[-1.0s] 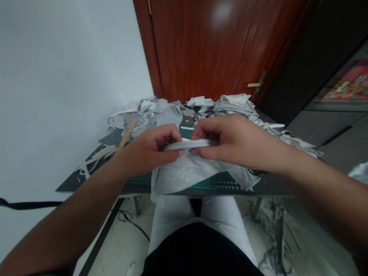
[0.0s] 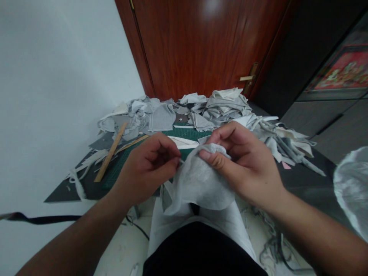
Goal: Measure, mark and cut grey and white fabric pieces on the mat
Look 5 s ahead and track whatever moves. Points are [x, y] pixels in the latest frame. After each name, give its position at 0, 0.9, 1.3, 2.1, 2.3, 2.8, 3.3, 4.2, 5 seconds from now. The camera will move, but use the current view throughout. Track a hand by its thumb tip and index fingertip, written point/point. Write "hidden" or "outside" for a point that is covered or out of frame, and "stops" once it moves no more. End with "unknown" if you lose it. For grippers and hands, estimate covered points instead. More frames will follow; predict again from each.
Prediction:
long grey fabric strip: [198, 179] [224, 197] [218, 189] [226, 200] [225, 200] [221, 200] [188, 163] [131, 166] [150, 173]
left hand: [178, 159]/[176, 157] [199, 172]/[190, 166] [211, 181]/[194, 160] [200, 171]/[192, 167] [197, 171]/[196, 168] [195, 174]/[190, 174] [178, 161]/[176, 147] [120, 150]/[121, 145] [130, 168]/[138, 162]
right hand: [197, 157]/[208, 149] [205, 183]/[208, 187] [202, 159]/[204, 157] [203, 169]/[212, 169] [206, 164]/[223, 171] [196, 156]/[210, 163] [213, 107]/[227, 120] [197, 132]/[187, 132] [197, 161]/[192, 159]

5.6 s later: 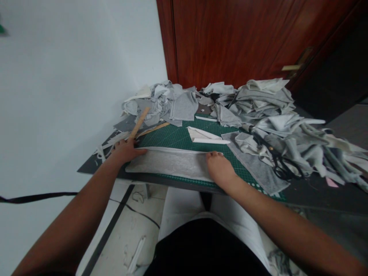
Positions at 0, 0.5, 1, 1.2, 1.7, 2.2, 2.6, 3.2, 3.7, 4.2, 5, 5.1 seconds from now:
long grey fabric strip: [173, 163] [176, 162] [183, 162] [177, 157] stops
wide wooden ruler: [135, 131] [136, 136] hidden [205, 150] [211, 151] [206, 151] [203, 152] [200, 153] [201, 132] [206, 139] [208, 145] [208, 145]
left hand: [147, 150]/[134, 141] [146, 147]/[136, 144] [166, 157]/[169, 154] [186, 169]/[191, 158] [186, 168]/[196, 154] [187, 164]/[194, 151] [187, 158]/[193, 152] [184, 153]/[188, 147] [191, 137]/[193, 131] [190, 147]/[197, 143] [204, 149]/[209, 142] [204, 149]/[209, 142]
right hand: [212, 159]/[207, 160] [200, 167]/[193, 155] [190, 169]/[190, 153] [190, 170]/[191, 153] [190, 170]/[191, 152] [190, 170]/[191, 152] [191, 169]/[193, 150] [192, 166]/[192, 150] [196, 145]/[195, 133] [199, 159]/[199, 144] [207, 160]/[204, 145] [207, 161]/[205, 144]

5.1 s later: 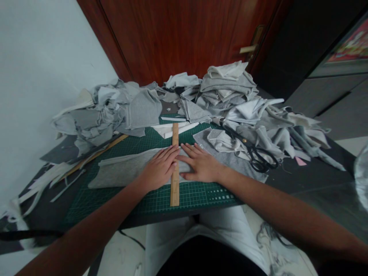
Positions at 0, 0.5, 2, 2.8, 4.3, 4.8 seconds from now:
pink tailor's chalk: [300, 161] [300, 161] [300, 161] hidden [185, 165] [186, 166]
left hand: [175, 163]/[181, 151] [178, 166]/[182, 155] [185, 180]/[182, 153] [185, 180]/[182, 153] [187, 183]/[181, 154] [187, 184]/[181, 154]
right hand: [181, 177]/[176, 156] [196, 178]/[186, 164] [235, 191]/[228, 170] [290, 161]/[287, 159] [185, 170]/[182, 168] [185, 170]/[181, 168]

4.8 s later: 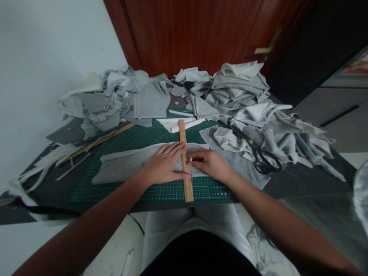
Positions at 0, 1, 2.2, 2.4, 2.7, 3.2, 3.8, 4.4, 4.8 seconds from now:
pink tailor's chalk: [190, 159] [193, 178] [190, 164] [189, 162] [189, 157] [188, 150] [187, 144] [187, 139] [196, 137]
right hand: [190, 163]/[186, 161] [191, 183]/[187, 181] [190, 168]/[186, 165] [190, 166]/[184, 162] [189, 160]/[183, 157] [188, 153]/[182, 148] [189, 146]/[183, 142] [189, 141]/[184, 136] [199, 139]/[195, 133]

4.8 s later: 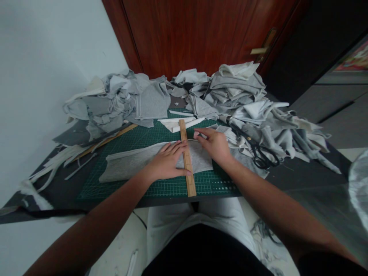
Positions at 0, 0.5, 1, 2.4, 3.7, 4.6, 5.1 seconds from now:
wide wooden ruler: [187, 157] [179, 158] [171, 157] [169, 157] [172, 154] stops
pink tailor's chalk: [196, 135] hidden hidden hidden [300, 174] stops
black tailor's scissors: [252, 143] [252, 143] [252, 143] [260, 151] [208, 225] [204, 221] [204, 222]
left hand: [191, 174]/[189, 147] [187, 171]/[186, 151] [186, 170]/[182, 149] [167, 158]/[170, 155] [182, 175]/[181, 175] [183, 175]/[183, 177] [184, 175]/[184, 178]
right hand: [199, 137]/[196, 131] [284, 162]/[286, 163] [296, 167]/[295, 165] [269, 167]/[266, 165] [213, 255]/[202, 257] [207, 253]/[202, 258] [206, 254]/[202, 260]

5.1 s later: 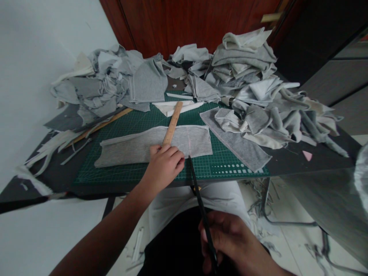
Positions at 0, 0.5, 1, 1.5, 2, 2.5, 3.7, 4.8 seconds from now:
black tailor's scissors: [201, 203] [200, 200] [197, 199] [197, 195] [196, 192] [194, 188] [190, 173] [187, 161]
right hand: [202, 233]/[199, 237] [199, 228]/[195, 234] [192, 220]/[192, 228] [192, 216]/[198, 228] [191, 211]/[195, 221] [187, 206]/[193, 215] [183, 185]/[192, 197] [180, 166]/[186, 178]

